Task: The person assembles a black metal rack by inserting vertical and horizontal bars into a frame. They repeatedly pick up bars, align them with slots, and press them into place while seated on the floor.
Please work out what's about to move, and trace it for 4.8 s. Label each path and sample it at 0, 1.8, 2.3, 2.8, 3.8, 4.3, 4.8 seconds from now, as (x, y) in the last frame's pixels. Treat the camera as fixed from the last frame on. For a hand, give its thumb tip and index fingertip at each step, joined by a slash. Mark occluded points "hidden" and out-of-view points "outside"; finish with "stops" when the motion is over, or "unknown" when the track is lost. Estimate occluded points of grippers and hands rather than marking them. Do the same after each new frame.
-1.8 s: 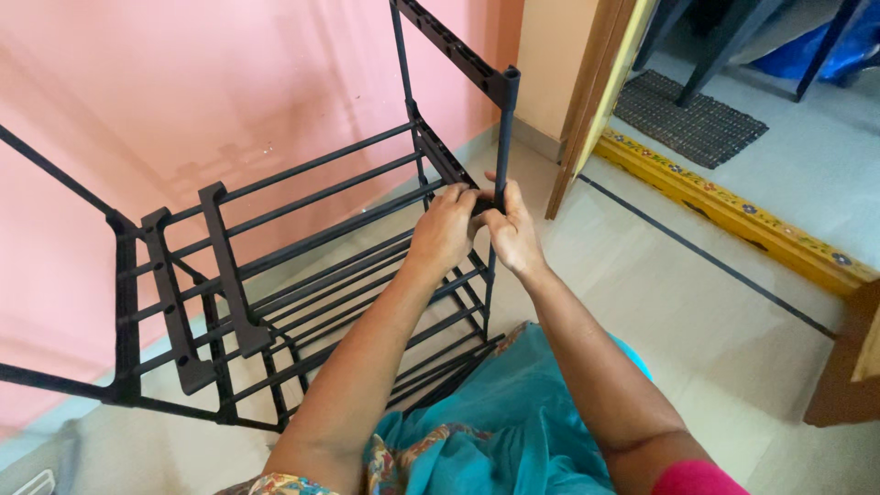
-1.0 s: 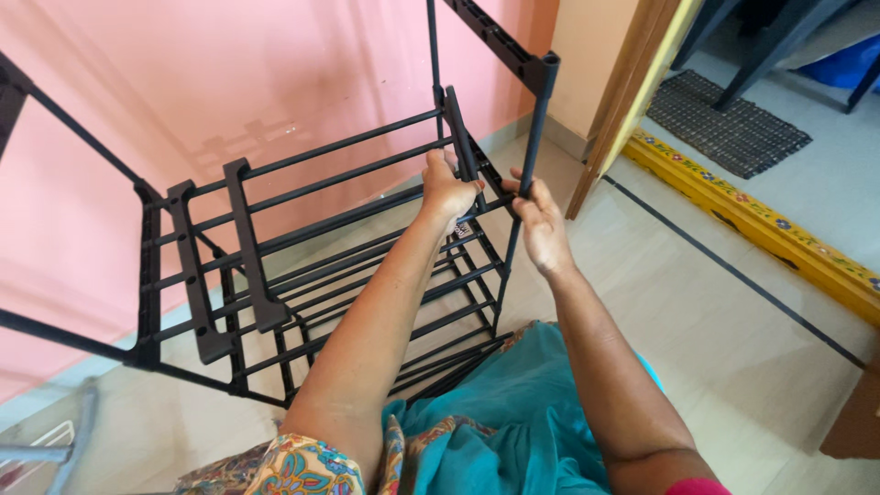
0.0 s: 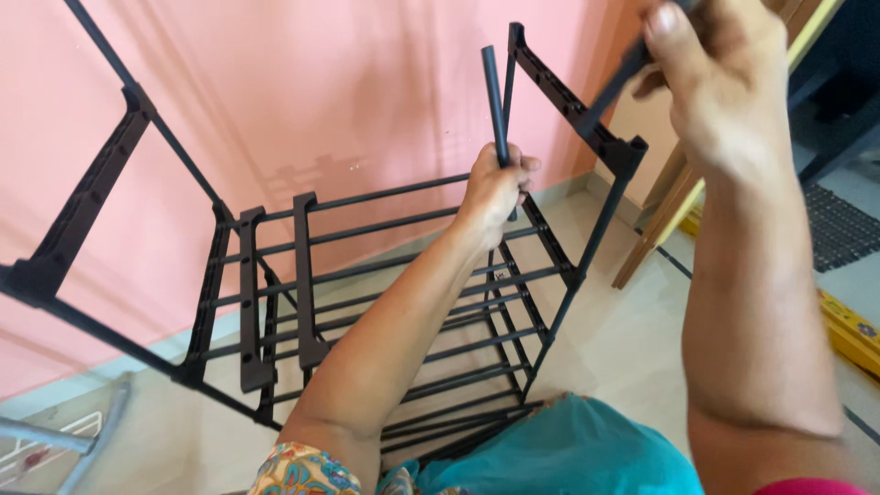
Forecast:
short black tube: (628, 66) (508, 17) (545, 44) (545, 44) hidden hidden hidden
short black tube: (498, 127) (493, 42) (524, 18) (691, 92) (679, 106) (660, 142) (673, 130)
left hand: (527, 172)/(518, 157) (533, 67)/(514, 45) (554, 81)/(533, 3) (654, 208)/(636, 160) (656, 182)/(642, 141) (668, 194)/(646, 151) (622, 255)/(609, 175)
right hand: (657, 22)/(642, 22) outside/(505, 5) (585, 25)/(566, 20) (727, 24)/(699, 35) (694, 50)/(673, 62) (716, 36)/(698, 83) (719, 63)/(695, 100)

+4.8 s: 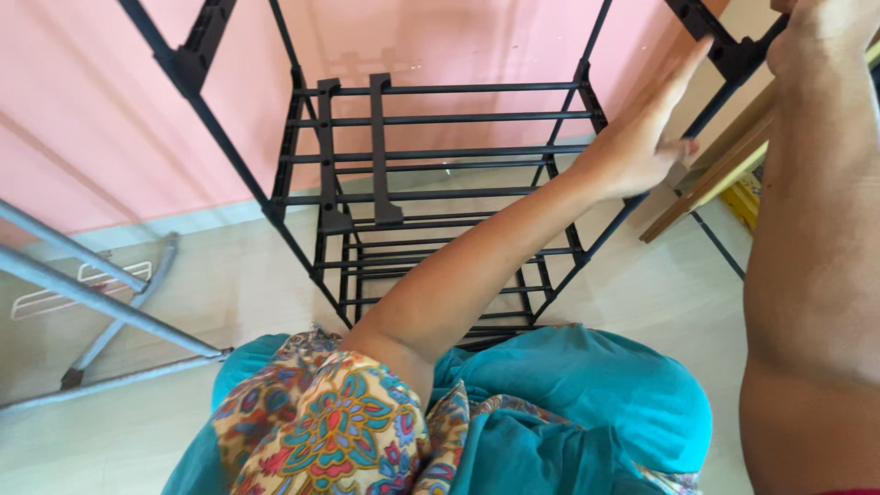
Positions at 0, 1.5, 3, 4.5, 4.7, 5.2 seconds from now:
short black tube: (777, 26) (792, 15) hidden hidden hidden hidden
left hand: (689, 140)/(709, 40) (409, 233)/(408, 190) (417, 235)/(404, 150) (468, 349)/(475, 326) (468, 335)/(477, 316) (471, 364)/(476, 343)
right hand: outside (496, 177)/(500, 161) (433, 203)/(433, 177) (492, 330)/(487, 325) (496, 345)/(492, 340) (526, 327)/(516, 327)

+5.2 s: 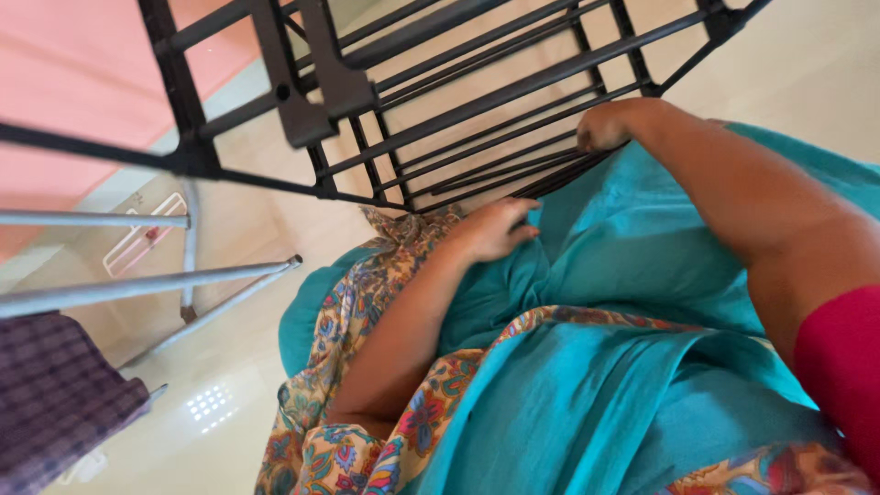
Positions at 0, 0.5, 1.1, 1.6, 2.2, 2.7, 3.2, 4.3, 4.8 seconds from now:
bunch of long black rods: (543, 173) (543, 173) (550, 185) (552, 187) (634, 134) outside (818, 6) outside outside
left hand: (538, 236)/(539, 205) (538, 226)/(547, 199) (534, 235)/(526, 222) (535, 233)/(537, 206) (540, 214)/(544, 188) (636, 245)/(628, 184) (871, 178)/(850, 86) outside outside
right hand: (596, 150)/(583, 153) (584, 183)/(578, 168) (575, 203)/(559, 165) (575, 191)/(569, 175) (615, 144)/(615, 142) (874, 124)/(856, 81) (704, 206)/(702, 145) outside outside

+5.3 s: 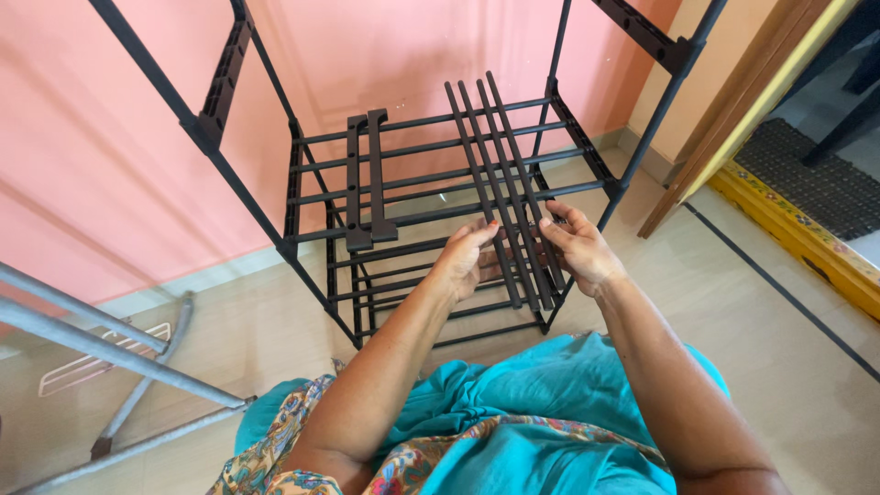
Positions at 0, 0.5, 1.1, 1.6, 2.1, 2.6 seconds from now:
bunch of long black rods: (505, 197) (512, 201) (485, 200) stops
long black rod: hidden (530, 187) (537, 114) (490, 123) (454, 102) (445, 63)
left hand: (495, 223)/(502, 224) (491, 228)/(472, 213) (543, 246)/(513, 191) (451, 201)/(450, 177) (327, 150)/(311, 127) (296, 88)/(273, 96)
right hand: (545, 222)/(549, 207) (549, 227)/(555, 203) (528, 206)/(528, 165) (484, 162)/(476, 123) (427, 106)/(419, 96) (371, 61)/(360, 53)

